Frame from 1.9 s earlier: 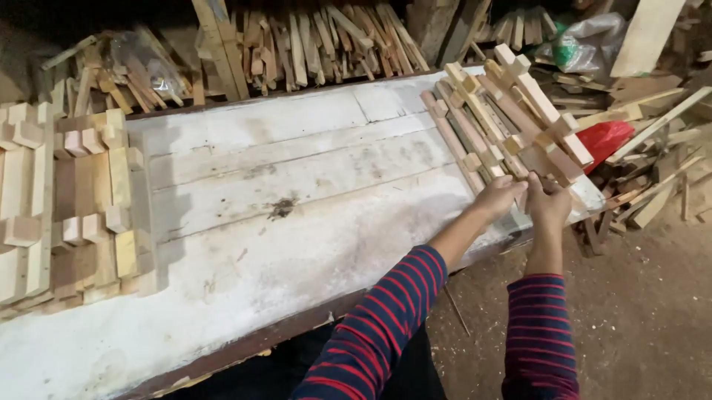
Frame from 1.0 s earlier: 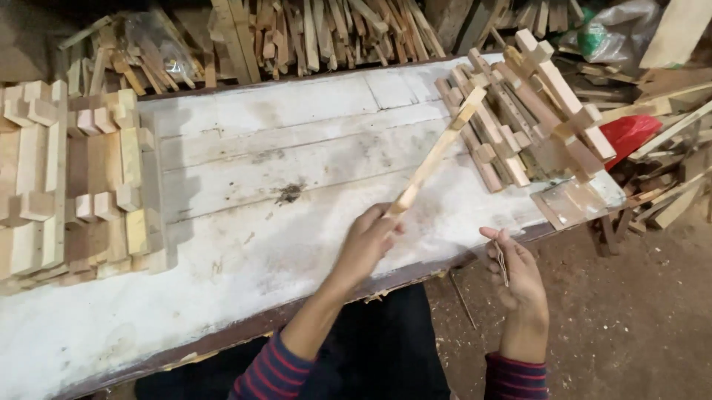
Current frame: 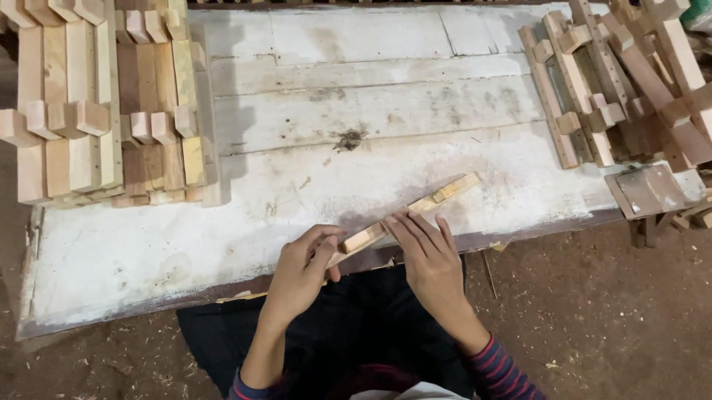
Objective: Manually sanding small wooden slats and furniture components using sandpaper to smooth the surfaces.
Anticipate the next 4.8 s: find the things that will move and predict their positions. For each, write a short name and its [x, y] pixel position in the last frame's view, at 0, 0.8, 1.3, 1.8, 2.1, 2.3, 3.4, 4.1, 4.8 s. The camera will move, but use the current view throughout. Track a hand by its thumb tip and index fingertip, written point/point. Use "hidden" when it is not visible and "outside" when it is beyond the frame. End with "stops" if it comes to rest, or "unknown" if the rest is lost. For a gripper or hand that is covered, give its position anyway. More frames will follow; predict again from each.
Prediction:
left hand: [332, 241]/[347, 237] [330, 240]/[342, 248] [328, 241]/[338, 247] [326, 243]/[336, 247] [326, 244]/[337, 249] [326, 244]/[336, 248] [323, 242]/[328, 245] stops
right hand: [402, 238]/[388, 219] [391, 251]/[372, 232] [414, 230]/[402, 208] [385, 249]/[367, 229] [384, 247]/[366, 227] [410, 231]/[393, 209] [387, 243]/[369, 226] [403, 223]/[388, 204] [372, 250]/[355, 234]

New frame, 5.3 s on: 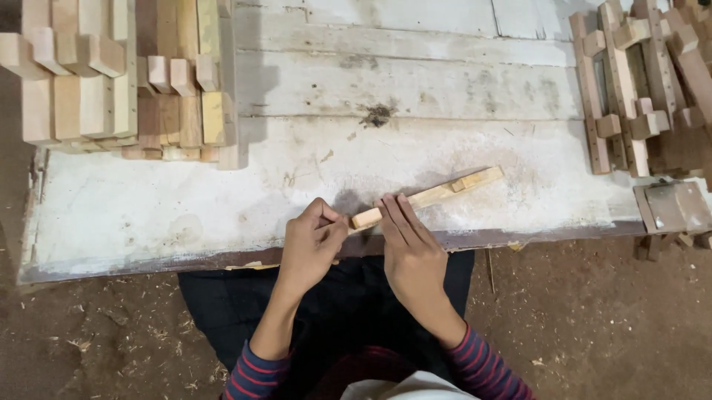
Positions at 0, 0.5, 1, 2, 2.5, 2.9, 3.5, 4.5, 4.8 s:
right hand: [389, 223]/[374, 205] [423, 214]/[407, 195] [432, 216]/[418, 192] [402, 237]/[383, 218] [445, 215]/[432, 192] [439, 212]/[429, 189] [430, 216]/[418, 194] [402, 229]/[388, 207] [405, 229]/[392, 204]

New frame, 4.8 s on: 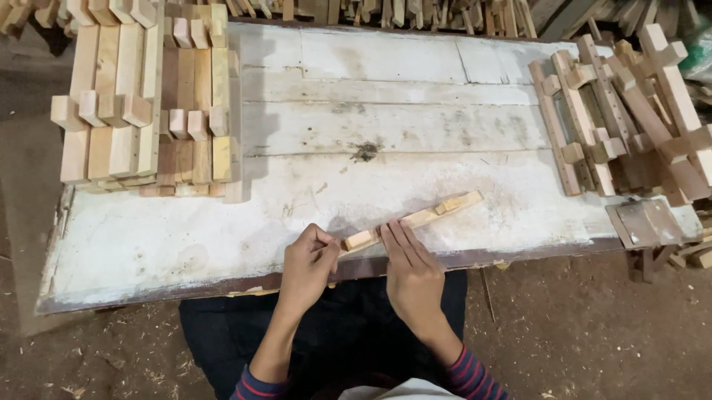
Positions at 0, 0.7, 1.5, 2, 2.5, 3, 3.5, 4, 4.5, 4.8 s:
right hand: [395, 251]/[382, 228] [466, 221]/[453, 198] [464, 223]/[451, 195] [473, 218]/[461, 193] [466, 216]/[448, 191] [461, 234]/[448, 210] [465, 230]/[448, 206] [463, 218]/[446, 195] [471, 227]/[456, 201] [467, 232]/[452, 207]

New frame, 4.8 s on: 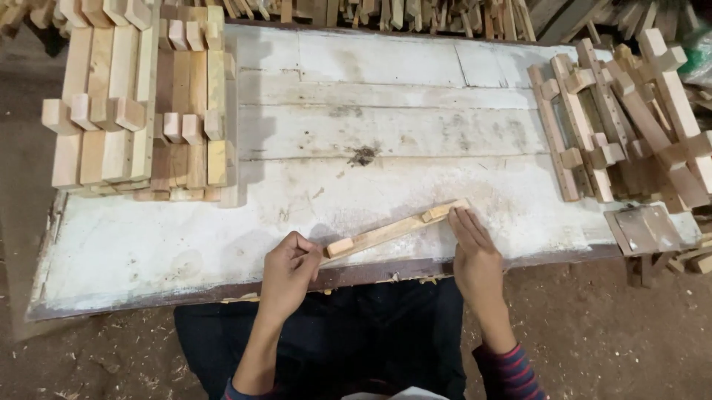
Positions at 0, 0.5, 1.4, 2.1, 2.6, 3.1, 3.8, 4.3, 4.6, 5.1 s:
small folded piece of sandpaper: [459, 208] [473, 208] [497, 209] [466, 199] [442, 207] [416, 216] [405, 228] [377, 245] [393, 234] [385, 235]
left hand: [317, 249]/[319, 256] [318, 251]/[321, 256] [342, 266]/[336, 248] [335, 249]/[334, 248] [334, 248]/[328, 253] [337, 255]/[329, 254] stops
right hand: [464, 239]/[448, 213] [472, 217]/[457, 196] [494, 219]/[492, 194] [477, 219]/[455, 191] [426, 247]/[394, 221] [433, 239]/[411, 210] [401, 227]/[398, 216] [361, 232]/[382, 224] [374, 227]/[393, 214] [368, 229]/[388, 222]

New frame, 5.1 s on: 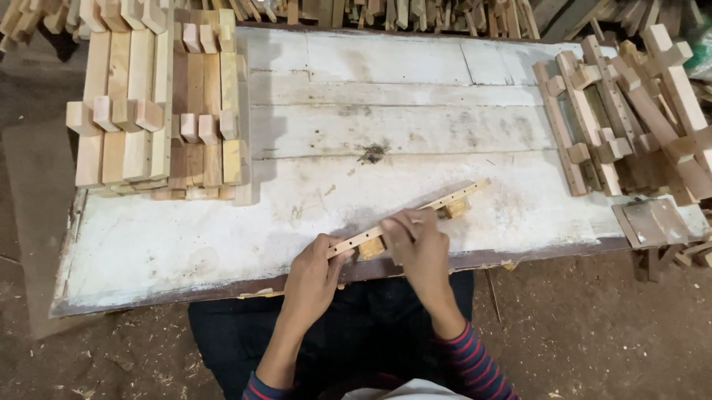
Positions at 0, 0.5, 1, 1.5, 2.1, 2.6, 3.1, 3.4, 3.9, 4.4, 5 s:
small folded piece of sandpaper: [396, 231] [427, 214] [427, 216] [389, 236] [471, 194] [457, 200] [483, 185] [486, 182] [437, 209] [419, 222] [402, 233]
right hand: [380, 225]/[399, 218] [421, 203]/[439, 205] [423, 208]/[432, 213] [391, 227]/[402, 230] [476, 181]/[482, 194] [457, 191]/[467, 195] [485, 173]/[492, 184] [490, 171]/[495, 181] [436, 200]/[446, 205] [414, 214]/[423, 216] [392, 224]/[404, 224]

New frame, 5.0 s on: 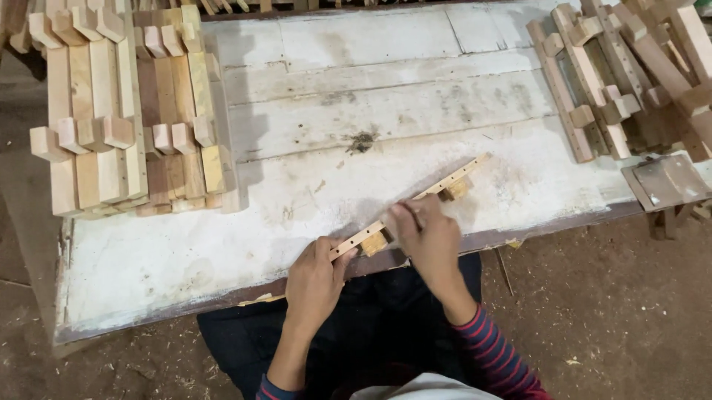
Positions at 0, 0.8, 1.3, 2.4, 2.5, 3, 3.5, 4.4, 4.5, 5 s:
small folded piece of sandpaper: [398, 220] [413, 208] [483, 166] [416, 205] [415, 206] [437, 192] [492, 178] [462, 191] [447, 199] [403, 218]
left hand: [355, 254]/[338, 252] [352, 253]/[337, 250] [351, 253]/[337, 250] [351, 252]/[336, 250] [351, 252]/[337, 249] [355, 253]/[336, 254] [337, 249]/[336, 248] [336, 241]/[333, 251] stops
right hand: [388, 213]/[400, 211] [413, 201]/[426, 202] [485, 150]/[493, 161] [414, 195]/[421, 199] [415, 196]/[421, 196] [434, 185]/[445, 186] [496, 162]/[499, 172] [465, 182]/[471, 180] [449, 190]/[459, 190] [403, 208]/[413, 204]

